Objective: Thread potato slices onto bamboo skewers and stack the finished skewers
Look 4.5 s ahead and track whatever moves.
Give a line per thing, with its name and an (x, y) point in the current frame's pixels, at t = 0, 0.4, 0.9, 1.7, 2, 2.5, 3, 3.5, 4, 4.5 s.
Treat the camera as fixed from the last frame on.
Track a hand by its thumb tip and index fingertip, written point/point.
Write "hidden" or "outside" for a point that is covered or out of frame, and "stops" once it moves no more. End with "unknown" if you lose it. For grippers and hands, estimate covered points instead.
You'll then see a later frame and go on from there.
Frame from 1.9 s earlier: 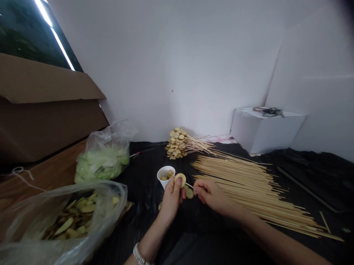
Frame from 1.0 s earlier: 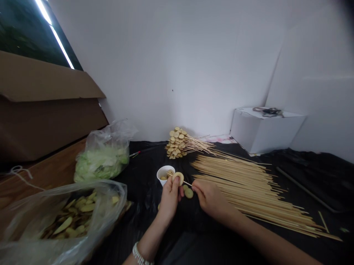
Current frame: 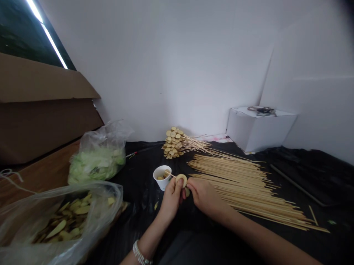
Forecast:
bamboo skewer: (187, 183) (194, 176) (193, 177) (192, 177) (188, 185) (187, 185) (188, 186) (190, 183) (189, 185) (189, 187)
large round potato slice: (181, 180) (188, 171) (187, 173) (187, 172) (181, 181) (180, 182) (181, 183) (183, 179) (183, 181) (182, 183)
medium round potato slice: (187, 192) (187, 192) (185, 193) (167, 173) (157, 170) (155, 168) (157, 170) (159, 170) (160, 171) (162, 171)
left hand: (183, 179)/(184, 189) (187, 191)/(192, 187) (186, 197)/(186, 190) (168, 172)/(169, 171) (158, 169)/(159, 168) (157, 169)/(157, 168) (160, 169)/(161, 168) (162, 169)/(163, 168) (163, 171)/(165, 170) (162, 169)/(165, 170)
right hand: (188, 185)/(188, 196) (196, 176)/(194, 183) (194, 178)/(192, 183) (194, 177)/(191, 181) (189, 184)/(188, 193) (189, 186)/(189, 195) (190, 187)/(188, 194) (192, 185)/(189, 190) (192, 186)/(191, 193) (191, 188)/(192, 197)

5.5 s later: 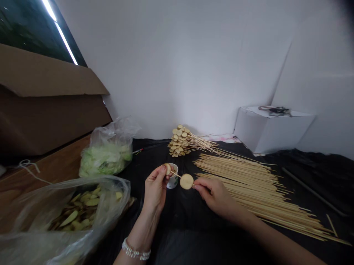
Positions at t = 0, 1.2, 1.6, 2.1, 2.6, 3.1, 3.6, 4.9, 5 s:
bamboo skewer: (194, 185) (196, 184) (197, 184) (197, 185) (196, 186) (196, 186) (194, 185) (204, 174) (204, 174)
large round potato slice: (186, 181) (189, 180) (189, 181) (189, 182) (189, 182) (188, 183) (187, 181) (197, 168) (197, 168)
medium round potato slice: (167, 169) (164, 168) (164, 168) (166, 169) (169, 170) (173, 171) (179, 174) (189, 160) (189, 160)
left hand: (167, 167)/(168, 167) (164, 167)/(165, 166) (165, 167)/(164, 166) (166, 167)/(167, 166) (169, 168)/(170, 168) (174, 170)/(175, 170) (180, 173)/(182, 174) (185, 189)/(193, 184) (186, 189)/(192, 188)
right hand: (196, 185)/(193, 192) (197, 184)/(195, 190) (198, 184)/(195, 191) (198, 186)/(195, 193) (197, 187)/(195, 193) (197, 188)/(195, 195) (195, 186)/(194, 194) (204, 173)/(202, 179) (204, 173)/(202, 179)

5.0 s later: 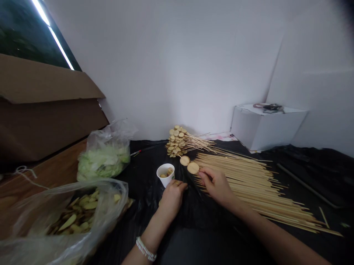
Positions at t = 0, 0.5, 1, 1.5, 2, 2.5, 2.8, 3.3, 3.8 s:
bamboo skewer: (200, 173) (200, 172) (195, 182) (193, 184) stops
large round potato slice: (193, 168) (194, 167) (187, 178) (186, 181) stops
medium round potato slice: (185, 160) (185, 159) (177, 172) (175, 176) stops
small round potato slice: hidden (177, 170) (163, 167) (164, 168) (163, 168) (164, 169) (167, 170) stops
left hand: (184, 188)/(189, 187) (175, 173)/(176, 170) (165, 170)/(161, 166) (164, 168)/(163, 165) (164, 168)/(163, 164) (165, 169)/(163, 164) (167, 170)/(166, 165) (167, 170)/(167, 168) (170, 171)/(170, 171)
right hand: (200, 172)/(198, 179) (200, 172)/(200, 180) (194, 183)/(194, 190) (193, 185)/(193, 193) (193, 185)/(194, 193) stops

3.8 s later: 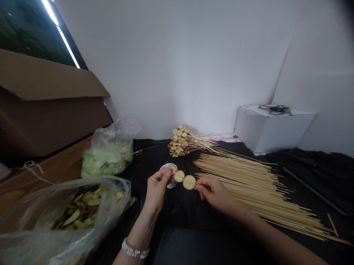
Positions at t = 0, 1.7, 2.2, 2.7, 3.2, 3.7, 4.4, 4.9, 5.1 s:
bamboo skewer: (196, 185) (198, 128) (192, 127) (189, 131) hidden hidden hidden hidden hidden
large round potato slice: (189, 182) (192, 124) (185, 124) (181, 129) stops
medium round potato slice: (179, 176) (187, 121) (180, 121) (176, 126) stops
small round potato slice: (172, 170) (183, 119) (177, 119) (173, 125) (171, 124) hidden hidden hidden hidden
left hand: (173, 171)/(173, 170) (197, 194)/(202, 195) unknown
right hand: (197, 186)/(198, 196) (198, 129)/(197, 130) (192, 128)/(191, 129) (191, 131)/(188, 131) (187, 141)/(185, 142) (218, 165)/(214, 168) (221, 173)/(219, 176) stops

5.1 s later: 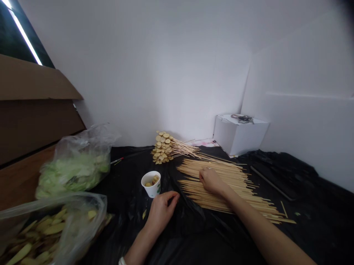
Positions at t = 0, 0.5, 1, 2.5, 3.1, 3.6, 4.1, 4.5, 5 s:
white paper cup: (152, 184) (152, 184) (152, 184) (154, 187) (157, 188) stops
left hand: (178, 196)/(181, 199) (177, 195)/(181, 198) (177, 195)/(181, 199) (148, 192)/(157, 180) (154, 191)/(160, 181) (155, 188)/(160, 184) (156, 187)/(158, 186) (156, 186)/(157, 187) (155, 181)/(154, 182)
right hand: (203, 178)/(201, 179) (202, 177)/(201, 178) (202, 179)/(201, 181) (192, 181)/(191, 183) (192, 180)/(191, 182) stops

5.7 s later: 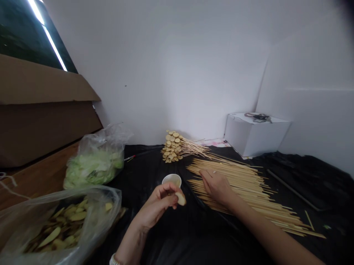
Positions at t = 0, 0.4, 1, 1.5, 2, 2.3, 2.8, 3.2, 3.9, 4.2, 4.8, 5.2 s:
white paper cup: (172, 186) (172, 186) (162, 180) stops
bamboo skewer: (200, 175) (200, 175) (200, 175) (198, 175) (191, 185) (191, 184) (191, 185) (191, 185) (191, 187) stops
pale oval potato slice: (180, 197) (181, 196) (168, 179) (176, 179) (168, 179) (168, 179) (170, 180) (170, 180) (171, 181) (171, 180) (173, 183) (175, 184)
left hand: (178, 194)/(179, 193) (180, 195)/(178, 196) (166, 182)/(167, 181) (176, 182)/(173, 175) (170, 179)/(171, 178) (171, 179)/(172, 177) (173, 180)/(175, 181) (174, 181)/(175, 181) (177, 182)/(177, 185) (177, 182)/(177, 182) (180, 184)/(180, 186) (181, 185)/(182, 187)
right hand: (204, 177)/(201, 177) (204, 178)/(201, 177) (204, 178)/(202, 178) (204, 179)/(197, 176) (197, 188)/(190, 183) (198, 188)/(191, 183) (197, 189)/(190, 184) (197, 188)/(190, 183) (196, 191)/(189, 189) (196, 191)/(188, 187) (195, 190)/(192, 196) (194, 190)/(193, 196)

